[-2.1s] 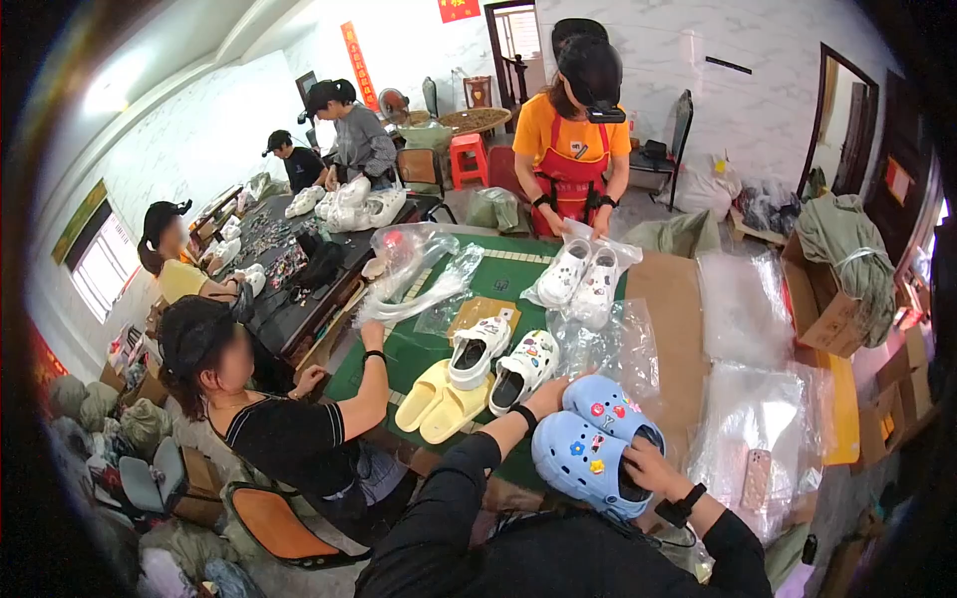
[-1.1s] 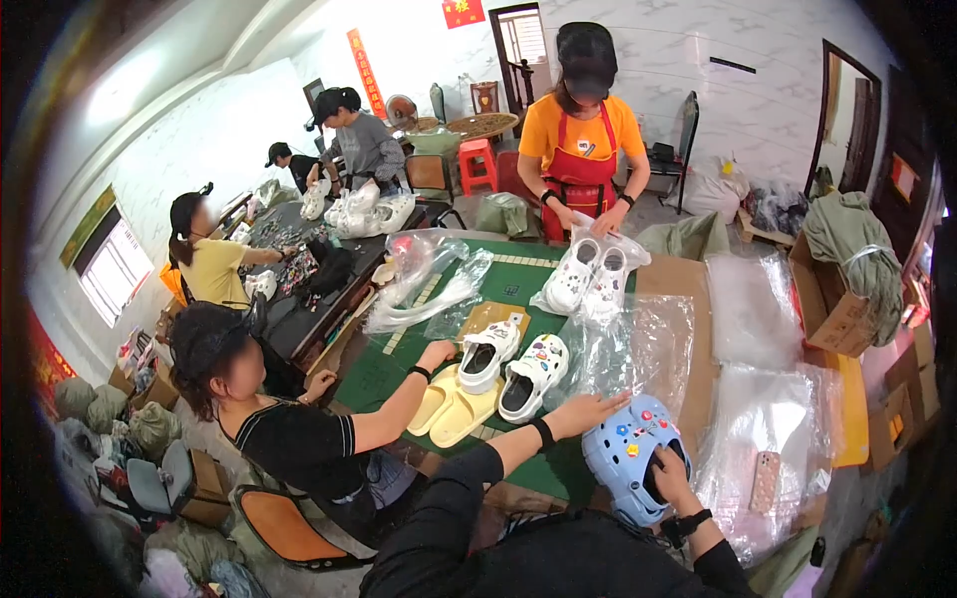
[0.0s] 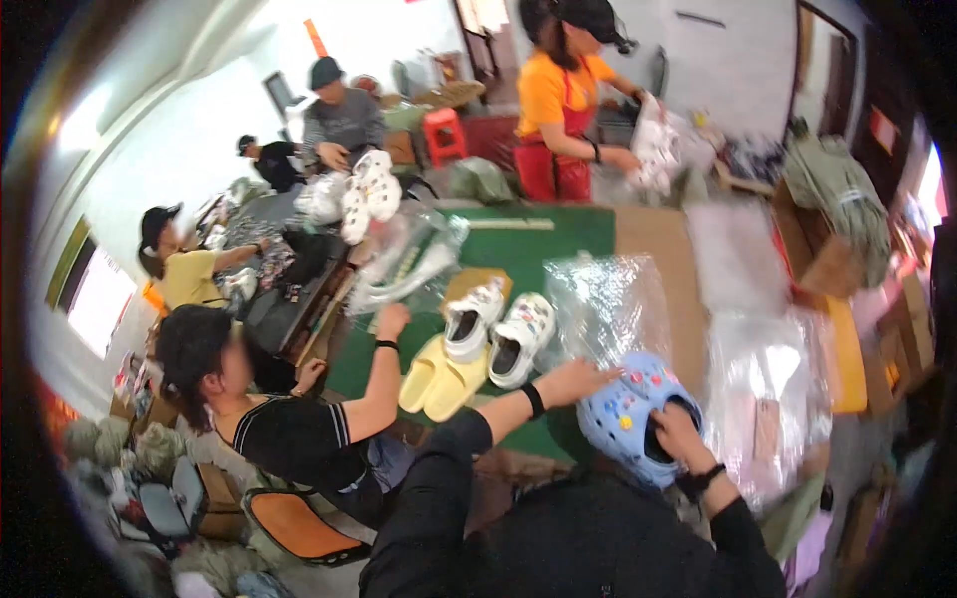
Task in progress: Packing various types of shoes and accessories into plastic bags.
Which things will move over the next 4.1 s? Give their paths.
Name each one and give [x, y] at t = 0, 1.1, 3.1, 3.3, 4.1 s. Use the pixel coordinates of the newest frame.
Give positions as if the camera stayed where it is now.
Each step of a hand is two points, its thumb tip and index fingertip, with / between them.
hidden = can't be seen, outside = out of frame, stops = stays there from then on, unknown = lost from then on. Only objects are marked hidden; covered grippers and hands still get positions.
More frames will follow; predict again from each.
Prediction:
pair of blue clogs with charms: [639, 416] [629, 413] [680, 413] [712, 413] [716, 397]
clear plastic bag: [606, 309] [599, 325] [601, 323] [599, 320] [616, 370]
left hand: [586, 384]/[616, 372] [567, 388]/[572, 380] [547, 374]/[548, 371] [557, 378]/[557, 376] [562, 428]/[554, 433]
right hand: [657, 428]/[650, 414] [644, 426]/[642, 406] [691, 437]/[701, 421] [719, 434]/[732, 421] [724, 417]/[738, 404]

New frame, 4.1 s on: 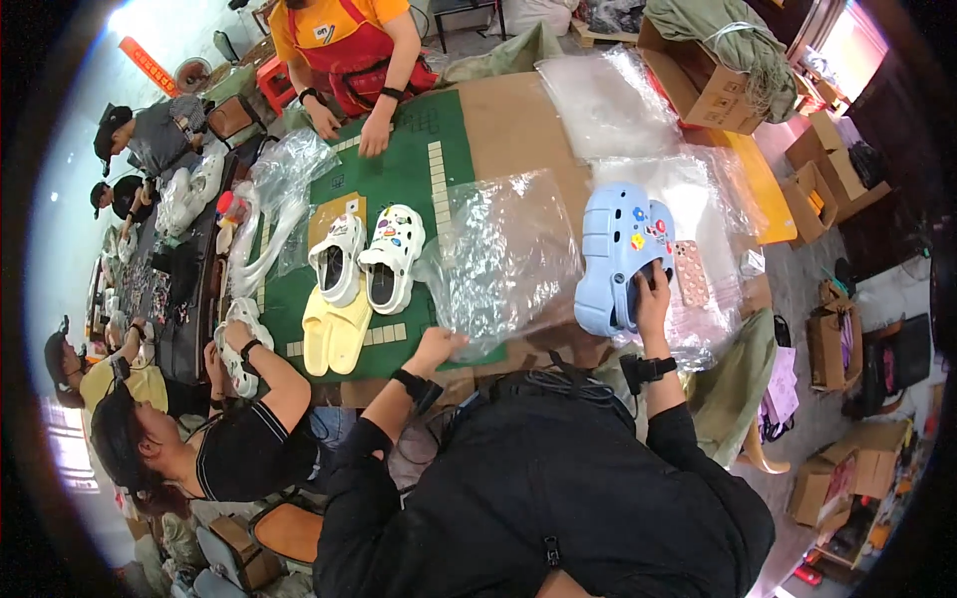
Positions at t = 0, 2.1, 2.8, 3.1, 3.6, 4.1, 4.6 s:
pair of blue clogs with charms: [624, 257] [596, 273] [557, 295] [549, 292] [548, 290] [501, 298] [480, 319]
clear plastic bag: [501, 257] [447, 241] [433, 251] [430, 252] [429, 253] [422, 234] [428, 227]
left hand: [467, 335]/[463, 343] [491, 303]/[506, 276] [449, 322]/[442, 318] [445, 320]/[429, 314] [441, 319]/[440, 318] [416, 275]/[411, 276] [393, 264]/[386, 269]
right hand: [639, 277]/[651, 259] [618, 286]/[622, 264] [581, 306]/[575, 285] [574, 303]/[565, 283] [577, 305]/[569, 286] [542, 315]/[525, 306] [511, 322]/[490, 323]

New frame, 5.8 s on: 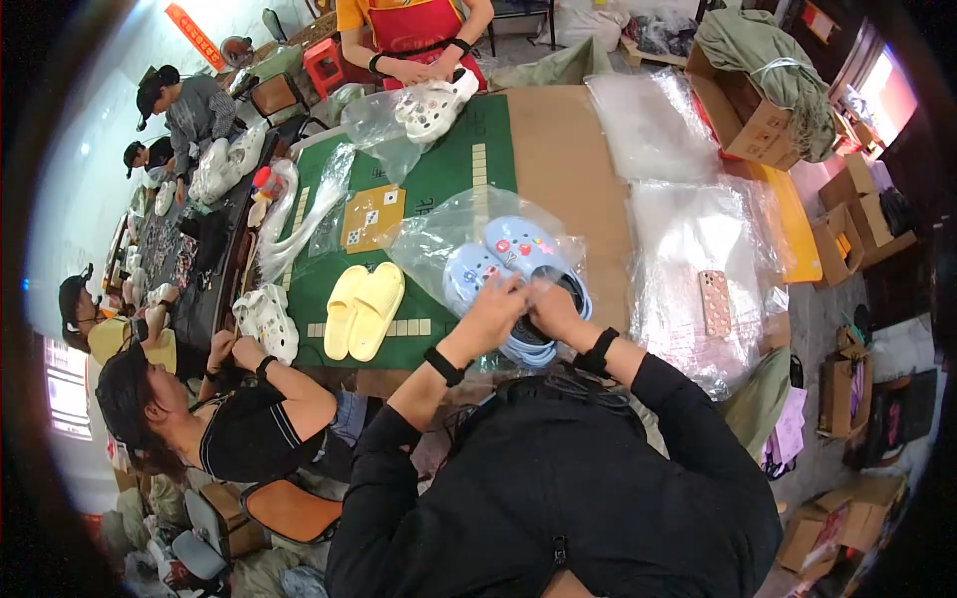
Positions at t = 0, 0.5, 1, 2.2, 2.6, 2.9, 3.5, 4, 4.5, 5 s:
pair of blue clogs with charms: [517, 284] [522, 261] [513, 268] [515, 271] [518, 268] [520, 259] [538, 263] [527, 274] [503, 267] [502, 270]
clear plastic bag: [471, 247] [517, 272] [521, 285] [522, 286] [513, 278] [505, 263] [534, 276] [533, 288] [526, 283] [527, 283]
left hand: [516, 310]/[533, 292] [529, 376]/[556, 353] [514, 357]/[513, 352] [496, 342]/[469, 337] [485, 350]/[476, 323] [458, 299]/[468, 299] [515, 299]/[519, 302] [531, 351]/[532, 356] [531, 342]/[531, 343] [522, 353]/[531, 350]
right hand: [528, 309]/[519, 291] [529, 279]/[525, 253] [566, 318]/[569, 286] [588, 307]/[588, 310] [559, 278]/[547, 275] [570, 235]/[557, 232] [583, 285]/[558, 293] [542, 297]/[536, 303] [576, 287]/[541, 296] [561, 292]/[556, 300]

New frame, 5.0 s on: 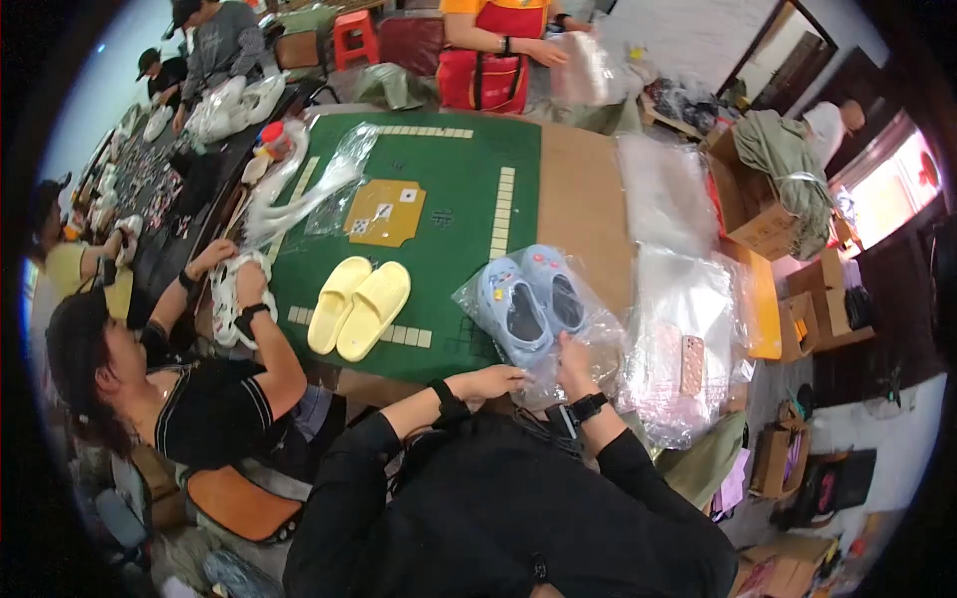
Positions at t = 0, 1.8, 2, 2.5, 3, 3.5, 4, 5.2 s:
pair of blue clogs with charms: [531, 302] [481, 161] stops
clear plastic bag: [531, 314] [484, 171] stops
clear plastic bag: [598, 341] [598, 341] [552, 318] [544, 322] [522, 302] [513, 283] stops
pair of yellow slides: [357, 306] [361, 300] [360, 304] [373, 302] [440, 285] [528, 320] stops
left hand: [521, 381]/[527, 379] [367, 327]/[353, 310] [356, 325]/[338, 308] [370, 301]/[359, 307] [429, 285]/[416, 297] [524, 365]/[524, 355] [695, 499]/[719, 490] [471, 409]/[469, 395]
right hand: [562, 330]/[555, 336] [501, 239]/[503, 226] [537, 330]/[538, 319] [504, 381]/[522, 368] [485, 361]/[494, 343] [564, 375]/[567, 367] [497, 321]/[494, 317] [466, 362]/[461, 352]

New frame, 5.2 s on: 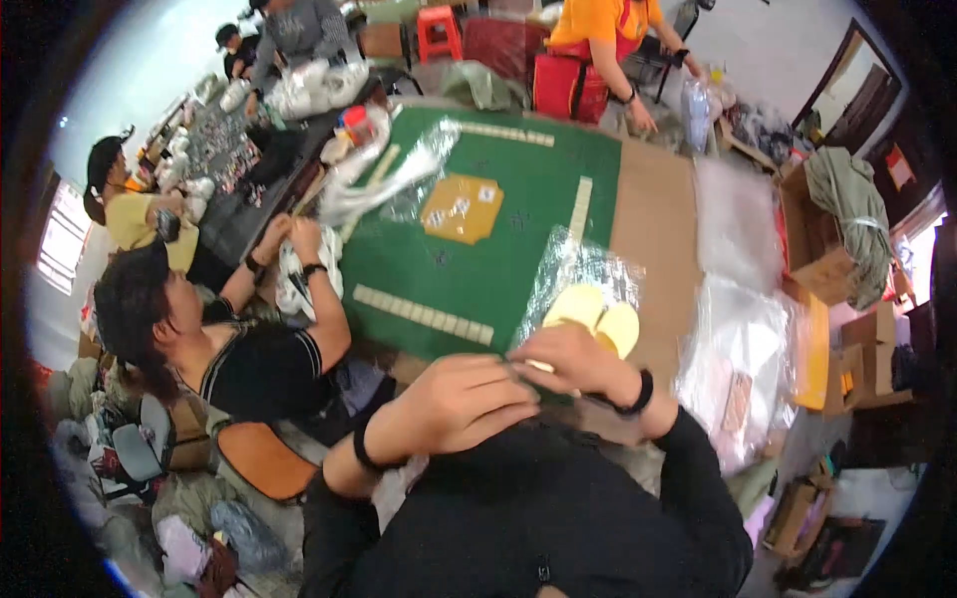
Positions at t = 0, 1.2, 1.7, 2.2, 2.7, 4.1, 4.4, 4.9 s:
clear plastic bag: [583, 287] [583, 287] [583, 287] [583, 287] [583, 287] [533, 295] [537, 293] [545, 292]
pair of yellow slides: [592, 320] [592, 320] [592, 320] [592, 320] [592, 320] [597, 338] [594, 362] [543, 363]
left hand: [523, 415]/[524, 401] outside [564, 594]/[567, 577] [499, 565]/[503, 539] [449, 509]/[460, 495] [504, 393]/[516, 370] [504, 384]/[518, 370] [496, 394]/[506, 376]
right hand: [525, 368]/[522, 358] [659, 430]/[657, 423] [609, 360]/[605, 353] [562, 365]/[561, 357] [566, 366]/[565, 348] [588, 358]/[595, 352] [589, 377]/[595, 372] [550, 388]/[558, 380]

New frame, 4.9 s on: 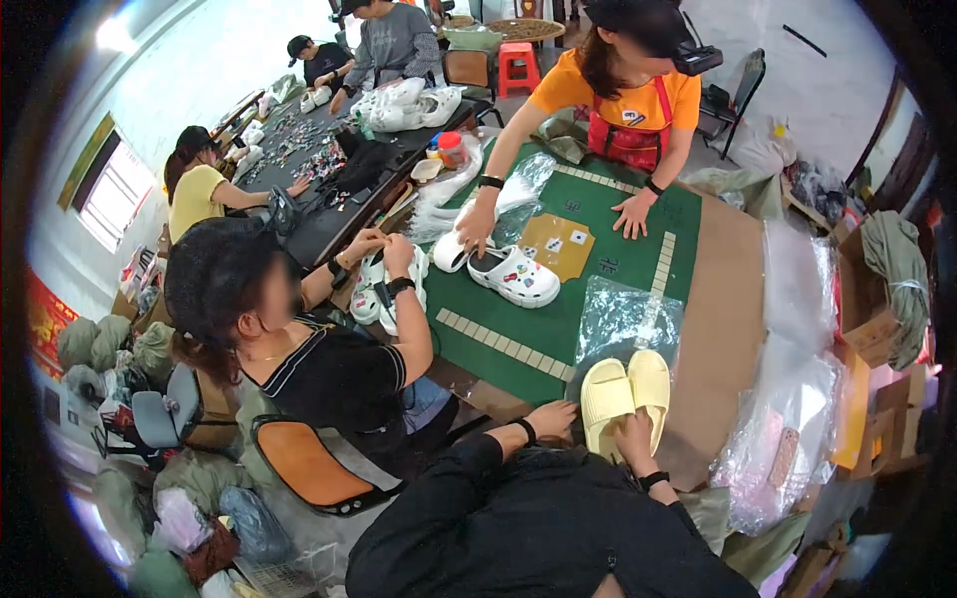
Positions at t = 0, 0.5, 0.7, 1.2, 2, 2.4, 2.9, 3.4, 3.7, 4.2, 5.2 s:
clear plastic bag: [625, 336] [624, 338] [626, 331] [616, 315] [611, 312] [641, 308] [624, 324] [643, 337] [644, 328] [659, 332] [706, 332]
pair of yellow slides: [625, 402] [610, 400] [605, 400] [599, 403] [616, 407] [637, 403] [662, 382] [691, 388] [666, 418] [664, 427] [697, 363]
left hand: [563, 429]/[575, 413] [562, 421]/[576, 407] [567, 410]/[575, 393] [571, 352]/[575, 320] [567, 373]/[589, 339] [597, 383]/[626, 350] [610, 388]/[632, 360] [610, 375]/[623, 345] [616, 380]/[634, 348] [629, 406]/[659, 378] [651, 425]/[684, 409]
right hand: [618, 429]/[626, 422] [616, 434]/[616, 418] [612, 436]/[610, 418] [610, 436]/[599, 419] [628, 409]/[620, 411] [646, 405]/[639, 400] [660, 400]/[660, 387] [696, 403]/[695, 394] [683, 425]/[675, 418] [675, 425]/[665, 422] [685, 364]/[695, 363]

